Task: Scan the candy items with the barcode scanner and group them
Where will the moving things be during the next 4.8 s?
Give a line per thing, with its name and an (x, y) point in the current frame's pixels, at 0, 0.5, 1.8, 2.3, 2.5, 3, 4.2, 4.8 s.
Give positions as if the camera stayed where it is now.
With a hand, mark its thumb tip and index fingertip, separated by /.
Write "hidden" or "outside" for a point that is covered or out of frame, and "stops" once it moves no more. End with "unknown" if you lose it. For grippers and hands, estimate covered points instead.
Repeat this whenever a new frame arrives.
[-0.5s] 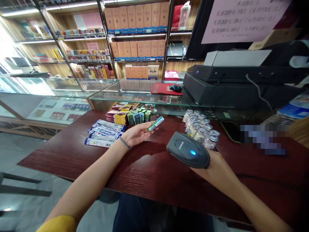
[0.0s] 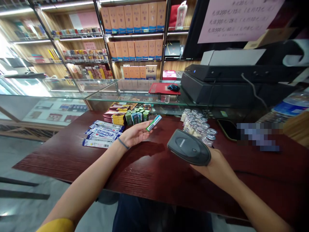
gray handheld barcode scanner: (189, 148) (230, 124) (239, 122) (230, 127) (222, 132) (219, 134) (212, 134) (211, 135)
blue-green gum pack: (154, 123) (171, 121) (177, 114) stops
green gum pack: hidden hidden hidden (146, 117) (146, 117) (146, 116) (150, 129) (150, 127)
left hand: (150, 125)/(154, 121) (171, 128)/(172, 124) (177, 120)/(174, 110) (139, 112)/(140, 107) (135, 115)/(136, 110) (145, 118)/(148, 113) (152, 121)/(155, 118) (149, 119)/(154, 114)
right hand: (189, 156)/(184, 144) (216, 134)/(217, 138) (223, 131)/(225, 136) (214, 138)/(221, 144) (208, 142)/(211, 140) (206, 143)/(207, 137) (203, 144)/(203, 135) (202, 145)/(202, 137)

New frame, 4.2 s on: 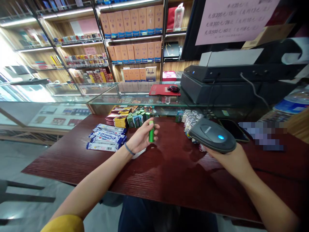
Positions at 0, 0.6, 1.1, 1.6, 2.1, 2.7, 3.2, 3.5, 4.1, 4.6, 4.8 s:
gray handheld barcode scanner: (213, 135) (212, 136) (194, 153) (186, 158) (194, 149) (229, 125) (237, 123) (240, 123) (237, 124) (235, 125) (232, 126)
green gum pack: (151, 131) (151, 130) (152, 130) (153, 132) (153, 129) (173, 123) (180, 118) (181, 118) (181, 116) (180, 119) (180, 119)
left hand: (153, 124)/(156, 120) (151, 121)/(155, 117) (155, 125)/(159, 123) (154, 136)/(159, 127) (156, 124)/(158, 121) (177, 124)/(172, 118) (181, 121)/(178, 117) (182, 120)/(179, 115) (183, 120)/(178, 114) (159, 114)/(160, 111) (149, 115)/(151, 111)
right hand: (204, 145)/(204, 135) (203, 146)/(203, 138) (191, 160)/(186, 150) (190, 167)/(182, 161) (192, 159)/(186, 148) (213, 135)/(218, 142) (222, 132)/(226, 142) (223, 132)/(227, 142) (222, 132)/(222, 138) (219, 134)/(223, 142) (217, 135)/(221, 142)

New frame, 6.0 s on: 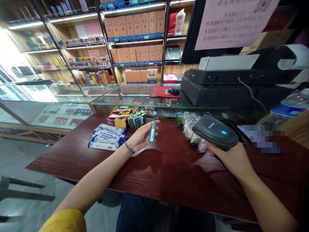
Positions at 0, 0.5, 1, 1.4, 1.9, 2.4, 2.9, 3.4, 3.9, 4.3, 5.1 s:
gray handheld barcode scanner: (215, 132) (187, 151) (185, 154) (194, 143) (205, 135) (204, 135) (217, 128) (228, 124) (228, 125) (227, 125) (225, 126)
blue-green gum pack: (153, 131) (149, 137) (148, 138) (151, 132) (157, 127) (156, 125) (161, 124) (179, 123) stops
left hand: (153, 123)/(159, 122) (156, 131)/(157, 133) (155, 135)/(157, 134) (155, 125)/(156, 125) (158, 133)/(160, 123) (157, 126)/(153, 124) (165, 128)/(161, 119) (182, 126)/(181, 123) (179, 125)/(180, 119) (180, 124)/(182, 119) (156, 118)/(157, 111)
right hand: (205, 142)/(209, 146) (188, 160)/(180, 148) (187, 163)/(178, 150) (192, 153)/(187, 143) (197, 145)/(201, 149) (197, 145)/(200, 148) (206, 139)/(212, 149) (215, 133)/(219, 140) (215, 134)/(219, 140) (215, 135)/(219, 141) (212, 136)/(218, 147)

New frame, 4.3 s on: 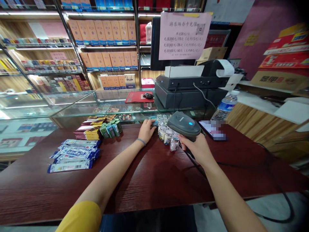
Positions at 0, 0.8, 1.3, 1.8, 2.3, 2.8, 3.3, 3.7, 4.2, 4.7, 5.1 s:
gray handheld barcode scanner: (184, 125) (183, 126) (174, 134) (175, 134) (173, 134) (172, 137) (158, 151) (158, 152) (175, 133) (182, 127) (186, 126)
blue-green gum pack: hidden hidden (116, 130) (116, 131) (118, 131) (122, 142) (130, 140) (131, 140) (132, 134) (147, 133) (154, 129)
left hand: (154, 127)/(155, 122) (130, 125)/(130, 118) (112, 131)/(118, 124) (115, 132)/(117, 128) (112, 125)/(115, 124) (127, 131)/(131, 135) (138, 133)/(139, 138) (138, 133)/(140, 138) (137, 130)/(138, 124) (153, 134)/(149, 131) (157, 132)/(155, 127)
right hand: (176, 135)/(180, 139) (175, 136)/(181, 145) (167, 146)/(173, 153) (167, 145)/(173, 153) (166, 145)/(170, 150) (165, 148)/(171, 152) (161, 160)/(155, 147) (161, 161)/(155, 148) (168, 144)/(172, 148) (173, 138)/(176, 139) (177, 134)/(179, 136)

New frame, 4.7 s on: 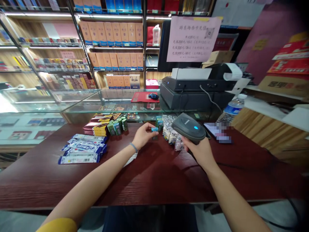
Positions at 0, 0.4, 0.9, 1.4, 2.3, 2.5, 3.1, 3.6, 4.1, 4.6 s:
gray handheld barcode scanner: (189, 128) (194, 126) (194, 126) (193, 127) (179, 136) (180, 136) (180, 135) (178, 137) (178, 137) (173, 141)
blue-green gum pack: (154, 131) (161, 129) (161, 127) (161, 125) (156, 127) stops
blue-green gum pack: hidden hidden hidden hidden (117, 127) (117, 128) (121, 126) (126, 132) (133, 133) (135, 136)
left hand: (159, 133)/(155, 130) (162, 131)/(160, 127) (160, 132)/(160, 125) (160, 131)/(159, 122) (115, 129)/(118, 122) (116, 129)/(118, 125) (117, 121)/(118, 118) (126, 128)/(129, 121) (131, 131)/(135, 121) (136, 132)/(142, 130)
right hand: (180, 137)/(182, 139) (184, 134)/(185, 135) (183, 134)/(186, 137) (183, 135)/(186, 139) (170, 147)/(175, 152) (171, 146)/(175, 151) (171, 146)/(175, 149) (170, 146)/(174, 150) (170, 147)/(175, 152) (169, 150)/(168, 140)

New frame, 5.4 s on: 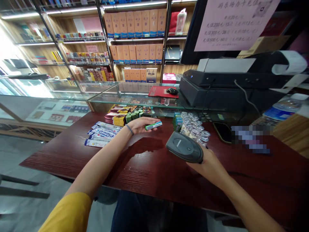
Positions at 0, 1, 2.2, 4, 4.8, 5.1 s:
gray handheld barcode scanner: (184, 148) (222, 126) (221, 127) (212, 132) (209, 133) (209, 133)
blue-green gum pack: (154, 125) (179, 127) stops
green gum pack: hidden (142, 117) (142, 117) (149, 120) (146, 128) (146, 127)
left hand: (156, 122)/(160, 121) (180, 131)/(180, 126) (176, 130)/(176, 118) (146, 116)/(145, 112) (150, 118)/(154, 121) (149, 117)/(156, 120)
right hand: (186, 158)/(181, 143) (208, 135)/(210, 140) (207, 136)/(209, 141) (200, 140)/(204, 146) (197, 142)/(203, 150) (197, 142)/(202, 148)

